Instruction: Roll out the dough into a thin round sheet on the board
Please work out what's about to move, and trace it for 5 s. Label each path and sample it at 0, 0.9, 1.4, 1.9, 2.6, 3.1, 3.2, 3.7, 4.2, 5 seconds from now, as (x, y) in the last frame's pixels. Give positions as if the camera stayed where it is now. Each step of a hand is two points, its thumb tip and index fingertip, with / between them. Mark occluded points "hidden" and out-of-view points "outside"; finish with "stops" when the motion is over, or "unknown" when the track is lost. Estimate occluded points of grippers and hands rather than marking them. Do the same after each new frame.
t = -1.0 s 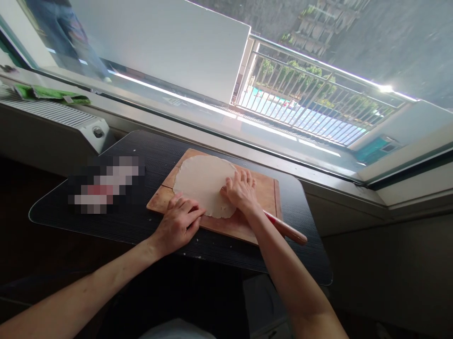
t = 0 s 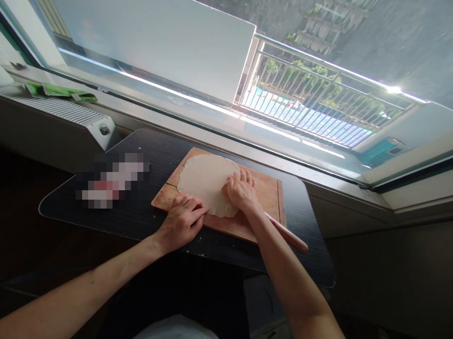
wooden rolling pin: (271, 221) (271, 199) (266, 205) (269, 207) (266, 210) (260, 204) (260, 205) (268, 197) (271, 201) (272, 204)
left hand: (202, 214)/(211, 211) (230, 206)/(232, 190) (224, 194)/(226, 184) (196, 198)/(202, 187) stops
right hand: (226, 186)/(229, 180) (263, 197)/(262, 195) (258, 199)/(256, 198) (239, 177)/(243, 172) (235, 179)/(238, 171) (240, 192)/(246, 179) (241, 193)/(248, 179) (253, 194)/(246, 191) (231, 179)/(233, 172) (234, 179)/(237, 169)

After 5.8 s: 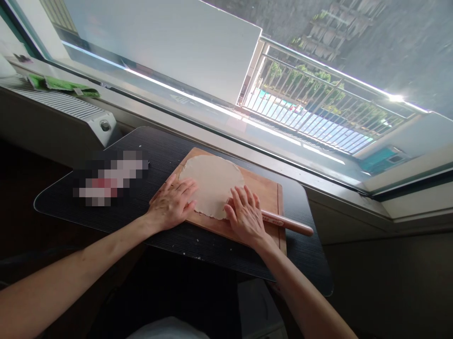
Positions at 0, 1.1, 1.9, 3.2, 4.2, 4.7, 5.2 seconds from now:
wooden rolling pin: (269, 218) (269, 211) (270, 215) (223, 202) (225, 194) (224, 199) (222, 209)
left hand: (194, 199)/(199, 188) (185, 193)/(192, 187) (179, 199)/(181, 199) (162, 185)/(166, 186) stops
right hand: (227, 199)/(230, 185) (230, 195)/(235, 184) (246, 212)/(241, 208) (184, 188)/(187, 176) (185, 179)/(191, 170) (181, 187)/(186, 175) (174, 207)/(178, 185)

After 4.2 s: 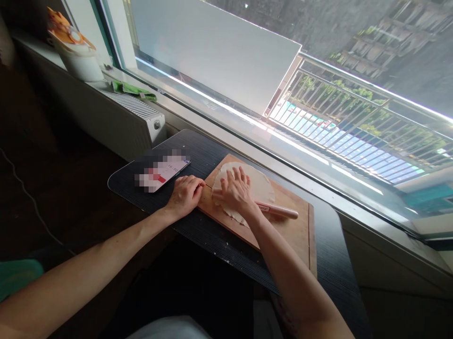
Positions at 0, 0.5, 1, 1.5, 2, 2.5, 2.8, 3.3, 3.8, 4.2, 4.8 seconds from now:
wooden rolling pin: (257, 205) (257, 211) (255, 220) (257, 215) (258, 207) (256, 211) (258, 206) (257, 206) (256, 215) stops
right hand: (222, 184)/(226, 176) (218, 191)/(221, 180) (211, 209)/(216, 188) (215, 200)/(223, 185) (219, 190)/(225, 180) (218, 195)/(224, 181) (219, 192)/(225, 181) (221, 190)/(226, 179) (219, 205)/(223, 188) (219, 205)/(225, 186) (218, 213)/(225, 191)

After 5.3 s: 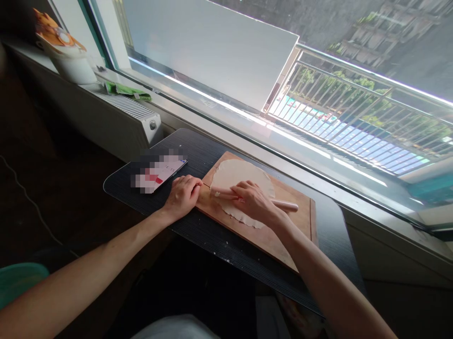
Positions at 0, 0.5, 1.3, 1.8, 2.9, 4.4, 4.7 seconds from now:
wooden rolling pin: (255, 200) (259, 202) (263, 209) (261, 206) (274, 206) (306, 226) (306, 226)
left hand: (198, 186)/(202, 187) (198, 186)/(202, 187) (198, 187)/(202, 187) (198, 187)/(202, 187) (215, 195)/(220, 195) (231, 167)/(232, 163) (221, 186)/(218, 165)
right hand: (236, 201)/(232, 197) (235, 193)/(229, 184) (222, 190)/(221, 189) (221, 184)/(223, 176) (273, 213)/(265, 210) (271, 199)/(268, 191) (273, 182)/(275, 172)

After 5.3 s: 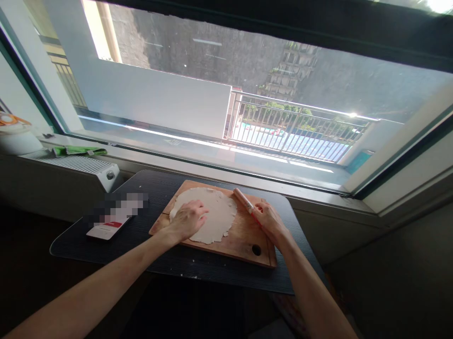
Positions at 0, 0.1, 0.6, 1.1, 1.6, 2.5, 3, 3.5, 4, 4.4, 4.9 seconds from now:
flat round sheet of dough: (204, 215) (204, 215) (203, 215) (202, 215) (203, 214) (206, 215) (202, 215) (194, 205) (198, 217) (197, 221) (197, 223)
wooden rolling pin: (258, 215) (256, 212) (235, 211) (237, 214) (235, 210) (238, 202) (259, 209) stops
left hand: (204, 216)/(207, 215) (218, 225)/(221, 224) (189, 210)/(192, 209) (190, 211)/(193, 208) (190, 212)/(193, 208) (189, 204)/(191, 199) (200, 193)/(198, 192) (181, 198)/(178, 195) (174, 222)/(176, 206) (198, 200)/(204, 194) (211, 200)/(215, 196)
right hand: (252, 205)/(254, 213) (251, 209)/(252, 213) (224, 209)/(224, 206) (211, 193)/(216, 188) (213, 192)/(218, 187) (234, 183)/(238, 183) (255, 207)/(254, 199) (229, 231)/(225, 230) (242, 219)/(239, 222) (229, 234)/(229, 240) (230, 223)/(224, 227)

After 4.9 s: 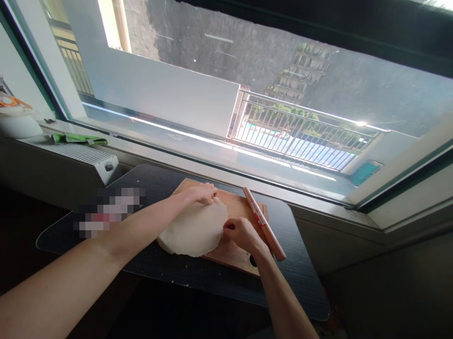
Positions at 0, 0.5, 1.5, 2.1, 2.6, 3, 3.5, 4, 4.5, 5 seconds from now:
flat round sheet of dough: (194, 226) (195, 227) (209, 212) (208, 220) (203, 224) stops
wooden rolling pin: (262, 220) (262, 220) (262, 220) (262, 220) (262, 220) (262, 220) (262, 220) (261, 220) (250, 226) (250, 228)
left hand: (211, 202)/(214, 198) (215, 200)/(214, 198) (202, 190)/(199, 189) (190, 202)/(184, 201) (189, 199)/(181, 200) (193, 193)/(191, 195) (203, 207)/(203, 207) (193, 194)/(191, 196) (185, 192)/(189, 194) (205, 230)/(207, 221)
right hand: (228, 229)/(221, 232) (224, 231)/(224, 232) (235, 220)/(235, 220) (237, 210)/(235, 209) (221, 212)/(218, 213) (222, 209)/(218, 211) (222, 207)/(220, 211) (254, 209)/(255, 206) (237, 220)/(235, 216) (226, 205)/(232, 197)

